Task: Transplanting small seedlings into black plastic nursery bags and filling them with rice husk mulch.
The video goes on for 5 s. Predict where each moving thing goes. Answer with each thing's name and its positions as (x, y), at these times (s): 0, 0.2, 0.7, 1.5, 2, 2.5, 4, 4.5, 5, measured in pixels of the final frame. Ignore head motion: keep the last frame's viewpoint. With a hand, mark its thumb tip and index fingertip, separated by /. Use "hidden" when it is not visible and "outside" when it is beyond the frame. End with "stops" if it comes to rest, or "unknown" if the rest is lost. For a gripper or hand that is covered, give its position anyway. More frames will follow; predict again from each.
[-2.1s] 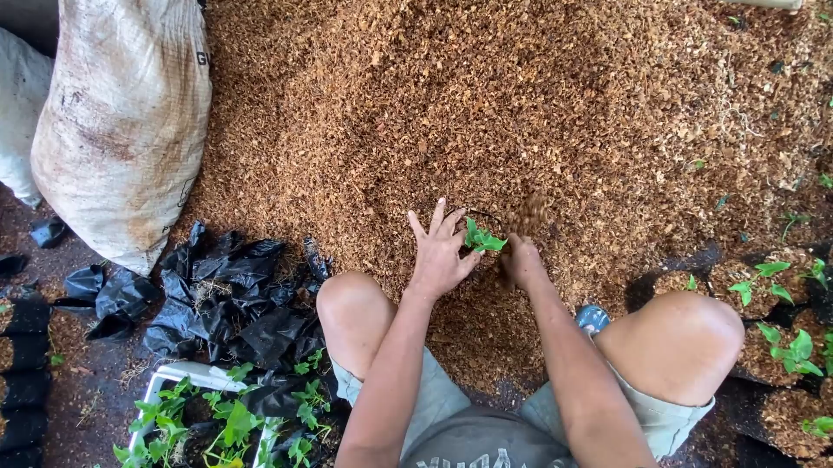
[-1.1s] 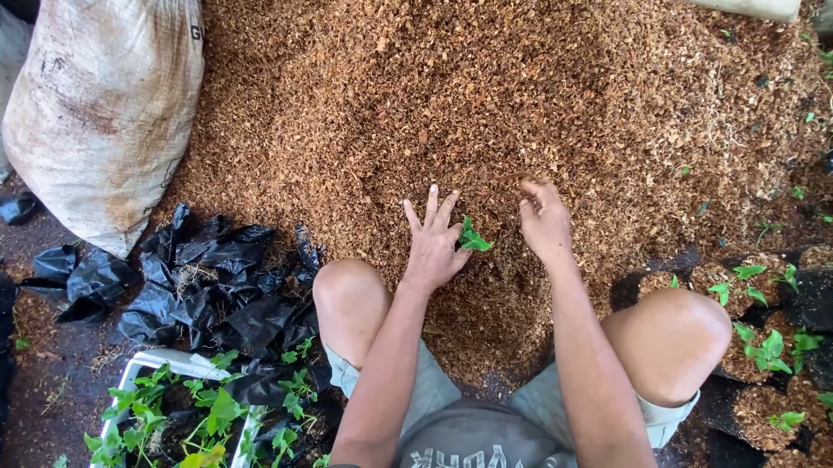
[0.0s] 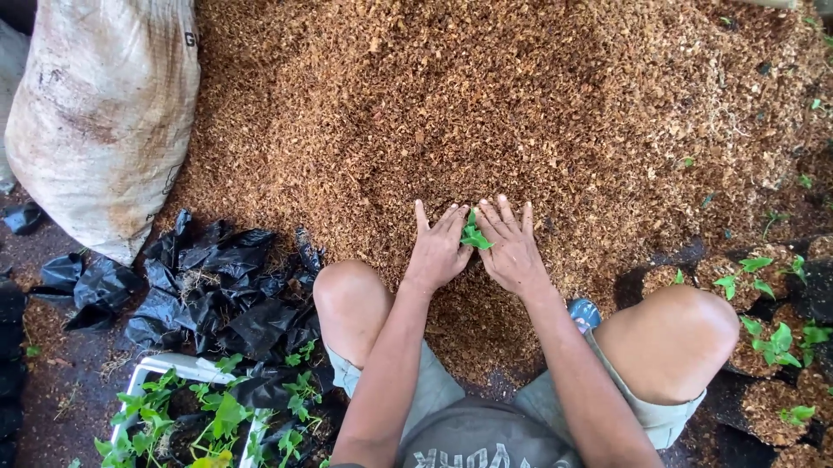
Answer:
black nursery bag with seedling and mulch: (471, 237) (469, 237) (468, 237) (426, 213) (432, 213) (443, 218) (457, 231) stops
left hand: (468, 243)/(463, 220) (466, 241)/(461, 213) (434, 223)/(437, 203) (387, 206)/(392, 216) (402, 216)/(400, 219) (426, 220)/(423, 223) (453, 222)/(446, 207) (451, 232)/(446, 209) (448, 234)/(448, 210)
right hand: (479, 238)/(476, 213) (478, 239)/(473, 215) (502, 251)/(500, 235) (463, 214)/(445, 187) (466, 243)/(464, 213) (468, 243)/(470, 195) (452, 266)/(463, 236) (470, 229)/(466, 203) (474, 228)/(462, 207)

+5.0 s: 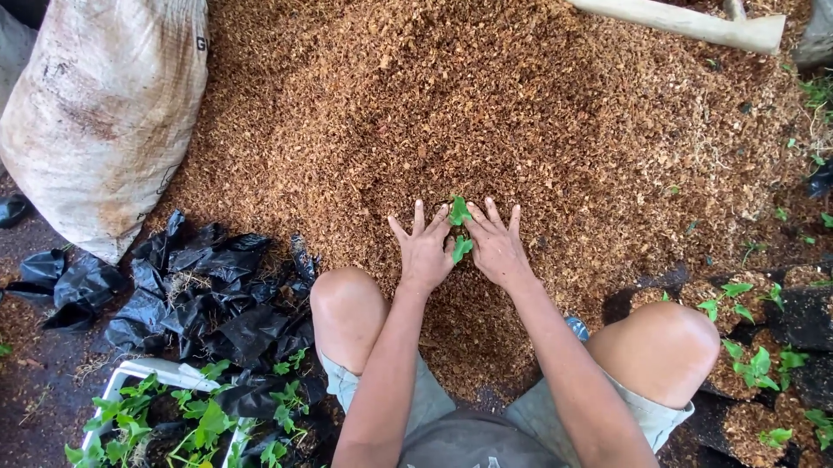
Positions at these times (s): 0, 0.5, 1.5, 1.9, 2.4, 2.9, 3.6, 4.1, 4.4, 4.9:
left hand: (450, 241)/(451, 217) (452, 240)/(453, 213) (456, 233)/(452, 217) (445, 243)/(443, 231) (456, 240)/(440, 224) (440, 237)/(444, 221) (421, 234)/(426, 216) (450, 241)/(450, 223) (449, 244)/(446, 217) (452, 244)/(441, 200)
right hand: (475, 237)/(464, 216) (471, 261)/(468, 234) (472, 257)/(477, 230) (454, 279)/(462, 249) (470, 255)/(475, 225) (483, 295)/(483, 279) (460, 251)/(454, 225) (489, 317)/(499, 307) (499, 297)/(493, 292) (488, 207)/(472, 184)

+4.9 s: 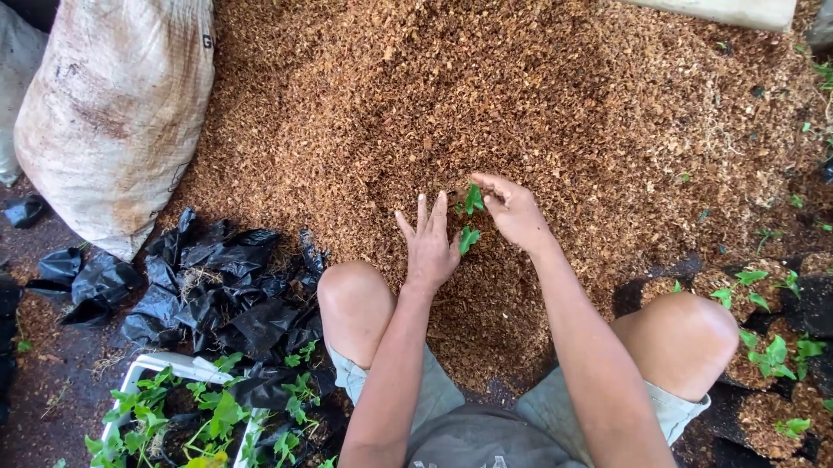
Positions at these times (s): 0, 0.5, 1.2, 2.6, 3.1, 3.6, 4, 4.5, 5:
left hand: (455, 236)/(443, 193) (456, 235)/(455, 192) (461, 240)/(459, 212) (474, 242)/(463, 204) (449, 240)/(454, 206) (463, 238)/(456, 206) (473, 235)/(460, 212) (471, 224)/(457, 206) (461, 230)/(447, 211)
right hand: (489, 198)/(473, 175) (489, 214)/(473, 198) (466, 272)/(466, 239) (474, 234)/(481, 203) (475, 248)/(481, 216) (480, 252)/(485, 223) (479, 285)/(485, 267) (494, 291)/(489, 281) (512, 246)/(508, 232)

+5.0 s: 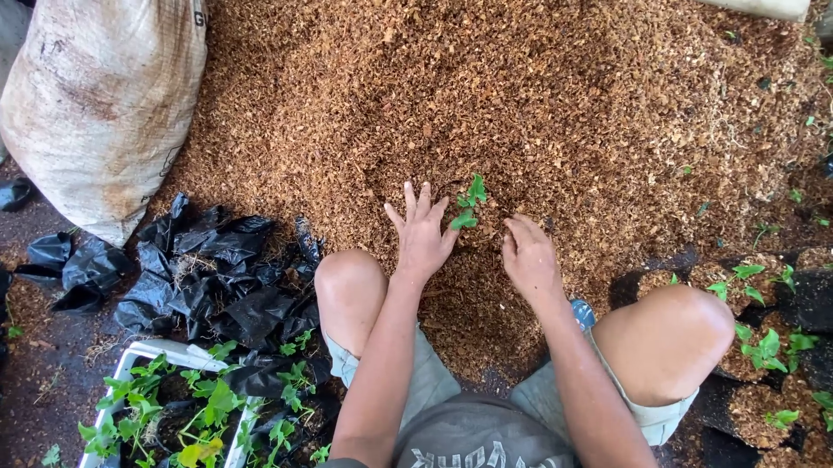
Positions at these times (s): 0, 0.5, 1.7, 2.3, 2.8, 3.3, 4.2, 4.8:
black nursery bag with seedling and mulch: (463, 218) (466, 222) (465, 226) (465, 227) (478, 228) (578, 193) (720, 384) (687, 355)
left hand: (460, 221)/(446, 201) (465, 229)/(449, 196) (460, 231)/(456, 206) (455, 227)/(446, 195) (448, 214)/(429, 191) (446, 210)/(445, 190) (462, 229)/(467, 212) (453, 233)/(459, 223)
right hand: (511, 237)/(508, 223) (473, 244)/(486, 218) (476, 230)/(475, 203) (489, 226)/(496, 201) (493, 236)/(487, 239) (586, 222)/(576, 215) (688, 407)/(682, 399) (668, 376)/(654, 373)

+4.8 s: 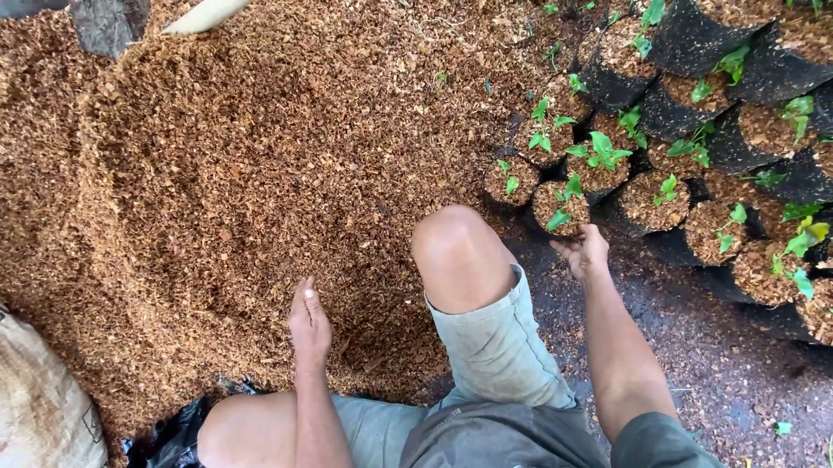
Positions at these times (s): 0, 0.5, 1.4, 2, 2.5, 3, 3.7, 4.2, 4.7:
black nursery bag with seedling and mulch: (558, 211) (493, 183) stops
black plastic nursery bag: outside outside outside outside (15, 433) (162, 275) (237, 270) (195, 269) (248, 250)
left hand: (309, 292)/(314, 276) (315, 289)/(306, 270) (163, 427)/(152, 422) (252, 452)/(258, 451) (90, 383)/(91, 376) (174, 282)/(176, 278) (267, 274)/(260, 271) (224, 268)/(219, 274) (273, 262)/(262, 258)
right hand: (584, 225)/(579, 229) (543, 219)/(540, 227) (326, 283)/(319, 270) (326, 289)/(319, 271) (204, 305)/(205, 288) (250, 231)/(255, 234) (257, 236)/(273, 241) (245, 239)/(246, 238) (274, 259)/(274, 251)

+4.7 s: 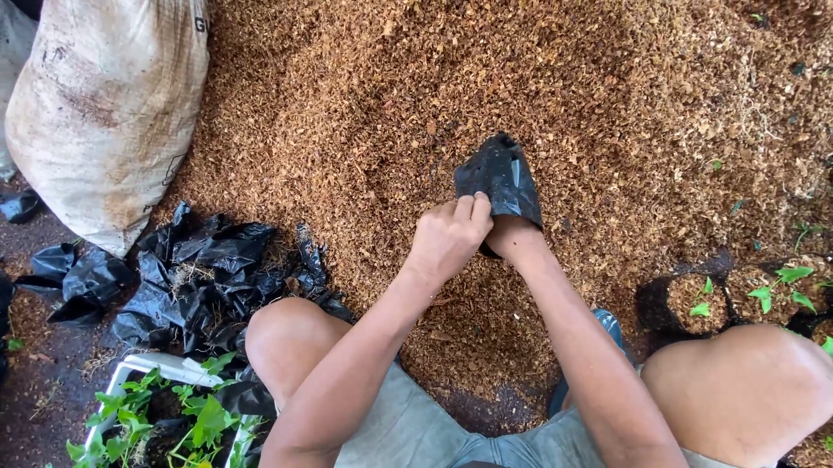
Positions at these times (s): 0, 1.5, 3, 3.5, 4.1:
black plastic nursery bag: (498, 189) (434, 215) (433, 185) (409, 162) (453, 208)
left hand: (481, 207)/(475, 196) (419, 219)/(426, 187) (415, 207)/(426, 169) (382, 182)/(391, 143) (417, 219)/(421, 173)
right hand: (475, 203)/(477, 195) (529, 167)/(567, 151) (463, 106)/(480, 91) (486, 194)/(485, 150) (448, 224)/(448, 213)

